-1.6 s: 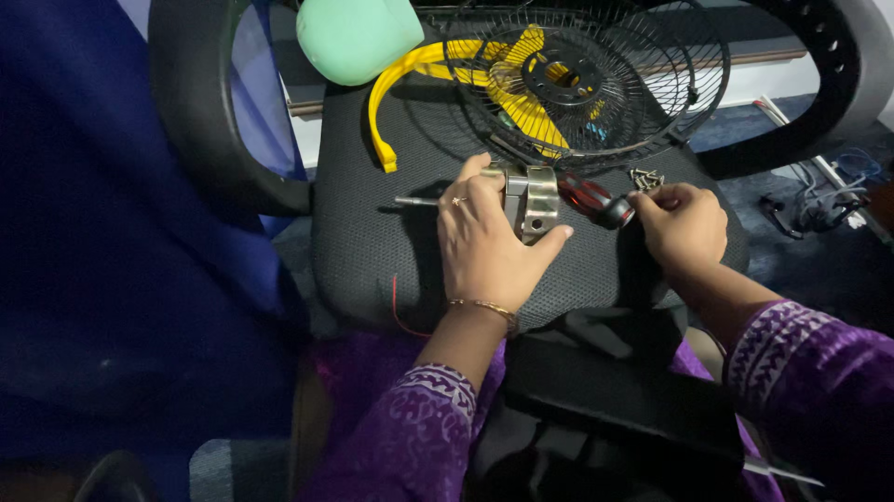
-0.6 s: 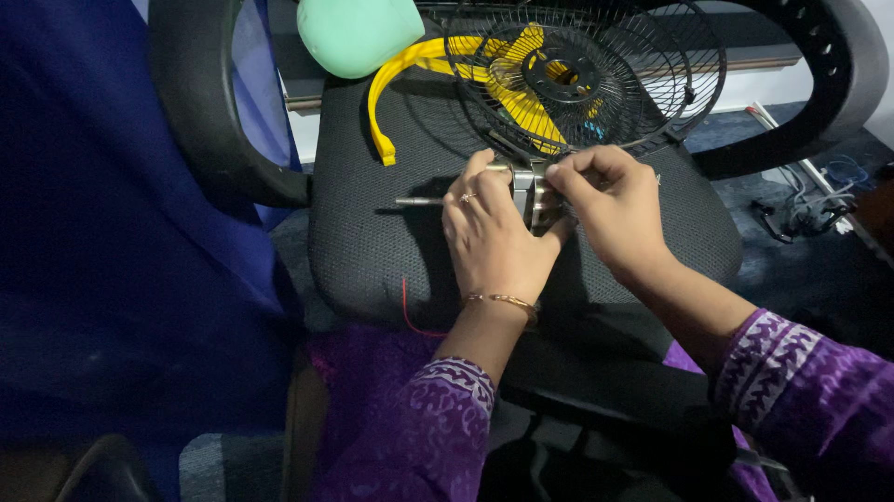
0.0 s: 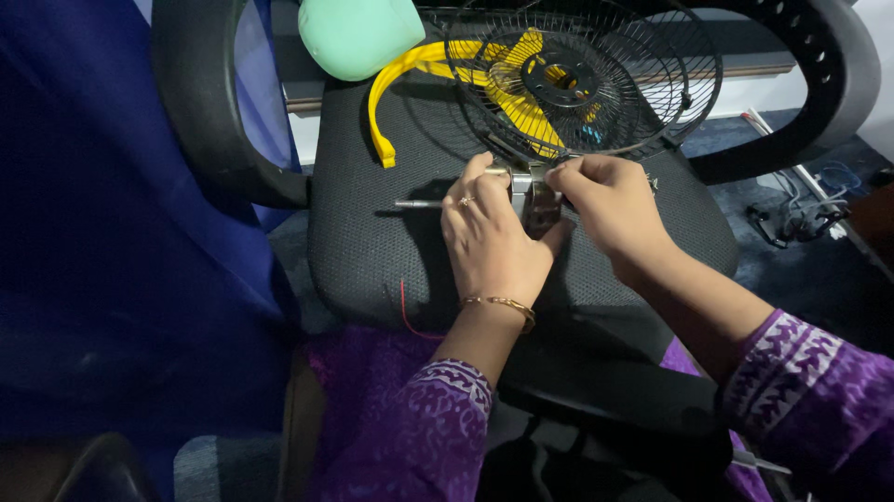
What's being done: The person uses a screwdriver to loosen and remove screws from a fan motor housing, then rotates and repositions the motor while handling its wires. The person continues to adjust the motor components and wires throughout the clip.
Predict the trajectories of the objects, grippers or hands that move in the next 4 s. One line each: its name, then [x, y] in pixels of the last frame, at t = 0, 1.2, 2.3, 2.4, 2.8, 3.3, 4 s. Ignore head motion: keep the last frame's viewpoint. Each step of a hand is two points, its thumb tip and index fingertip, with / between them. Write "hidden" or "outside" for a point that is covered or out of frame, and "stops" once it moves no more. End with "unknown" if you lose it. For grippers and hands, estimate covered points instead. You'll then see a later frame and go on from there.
right hand: [556, 175]/[551, 187] [561, 183]/[547, 178] [545, 172]/[540, 161] [543, 176]/[537, 168] [542, 178]/[547, 171] [546, 175]/[535, 168] [545, 183]/[538, 174]

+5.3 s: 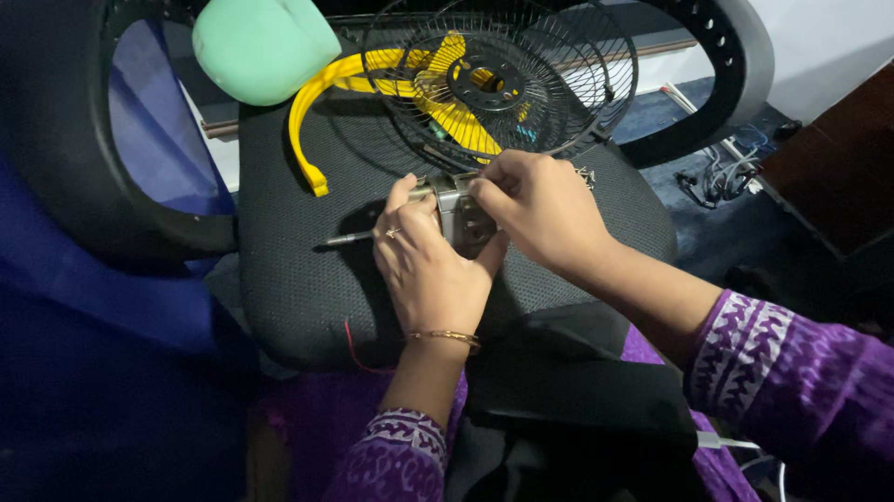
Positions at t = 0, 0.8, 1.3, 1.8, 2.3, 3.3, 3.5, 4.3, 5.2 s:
right hand: [481, 188]/[491, 189] [478, 191]/[489, 184] [478, 196]/[485, 185] [479, 197]/[482, 185] [486, 193]/[487, 187] [480, 192]/[479, 182] [480, 192]/[477, 184] [488, 185]/[481, 191] [480, 170]/[473, 164]

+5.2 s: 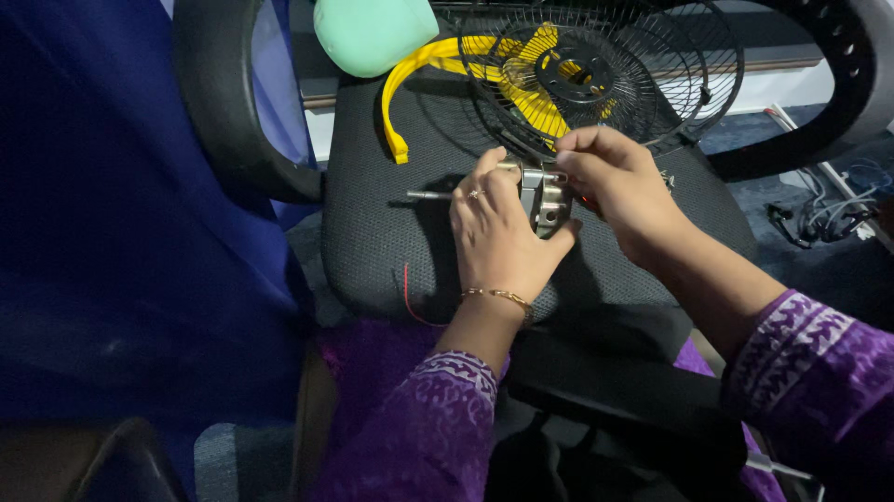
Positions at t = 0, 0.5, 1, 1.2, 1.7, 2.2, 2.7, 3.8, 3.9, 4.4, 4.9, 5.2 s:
right hand: [564, 157]/[558, 151] [563, 175]/[547, 168] [561, 166]/[548, 168] [564, 179]/[550, 172] [571, 173]/[555, 175] [568, 167]/[556, 172] [559, 169]/[555, 170] [565, 172]/[559, 179] [566, 183]/[558, 179] [567, 183]/[559, 178] [564, 183]/[555, 172] [564, 175]/[557, 174]

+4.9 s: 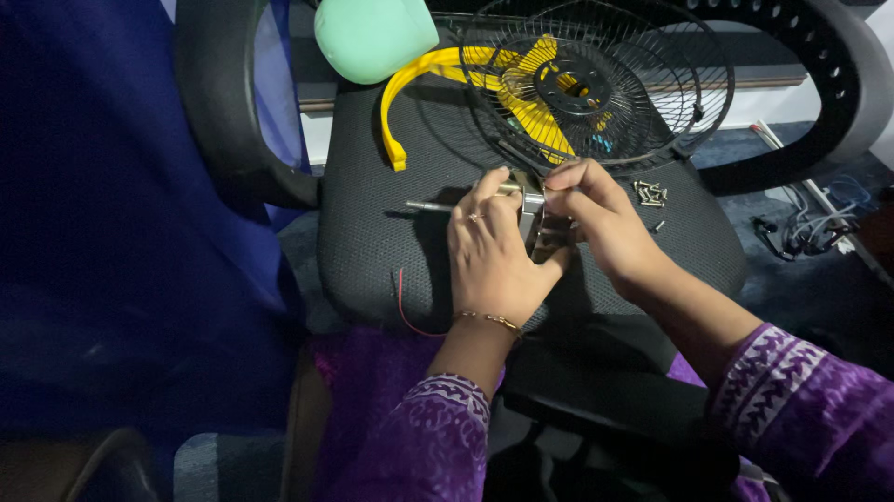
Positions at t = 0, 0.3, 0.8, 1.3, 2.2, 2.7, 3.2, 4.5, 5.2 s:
metal fan motor with shaft and wires: [528, 219] [527, 219] [528, 220] [530, 221] [529, 220] [528, 221] [527, 222] [518, 216] [512, 231]
left hand: [562, 249]/[511, 194] [565, 251]/[512, 194] [567, 251]/[513, 195] [567, 252]/[516, 195] [565, 251]/[514, 196] [565, 250]/[513, 195] [561, 251]/[512, 197] [538, 225]/[498, 192] [500, 228]/[497, 183]
right hand: [560, 195]/[552, 184] [560, 187]/[553, 186] [560, 198]/[556, 189] [560, 197]/[553, 187] [559, 196]/[554, 186] [557, 188]/[551, 186] [555, 196]/[551, 190] [555, 207]/[566, 181] [552, 223]/[524, 193]

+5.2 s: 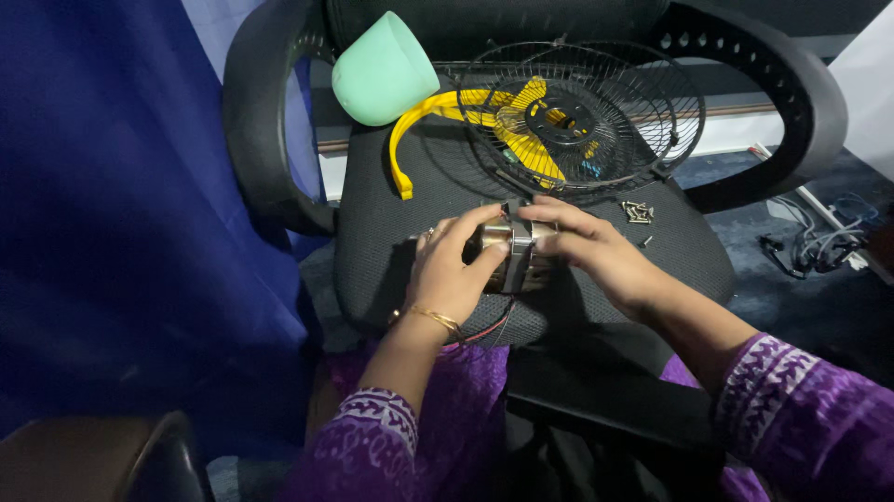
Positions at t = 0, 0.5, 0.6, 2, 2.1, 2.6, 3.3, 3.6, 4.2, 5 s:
left hand: [499, 248]/[495, 208] [501, 245]/[496, 215] [501, 245]/[495, 214] [503, 249]/[496, 216] [503, 249]/[496, 217] [504, 250]/[495, 217] [502, 250]/[494, 216] [514, 244]/[489, 220] [518, 232]/[468, 216] [507, 249]/[480, 190]
right hand: [547, 242]/[521, 216] [542, 242]/[521, 224] [540, 242]/[521, 226] [544, 245]/[524, 229] [543, 246]/[524, 229] [547, 246]/[526, 226] [545, 245]/[522, 224] [542, 239]/[547, 184] [542, 245]/[541, 200] [550, 214]/[546, 199]

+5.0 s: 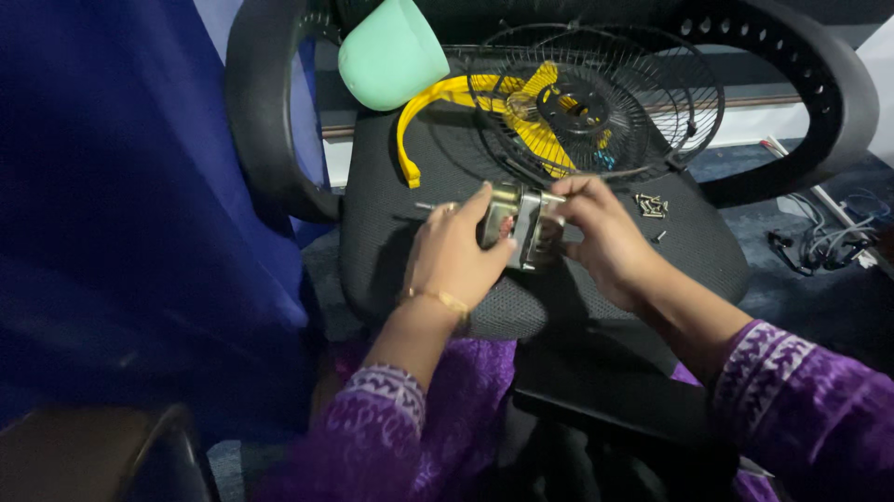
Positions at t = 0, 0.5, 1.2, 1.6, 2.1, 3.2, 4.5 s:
metal fan motor with shaft and wires: [522, 227] [509, 235] [514, 244] [520, 243] [527, 235] [529, 241] [517, 229]
left hand: [515, 239]/[488, 178] [498, 207]/[490, 194] [501, 244]/[492, 201] [521, 276]/[497, 206] [523, 294]/[511, 194] [553, 255]/[486, 168] [556, 261]/[516, 170]
right hand: [559, 204]/[555, 189] [542, 218]/[548, 202] [551, 227]/[550, 200] [544, 212]/[523, 225] [557, 208]/[545, 196] [564, 209]/[561, 197] [554, 217]/[547, 213]

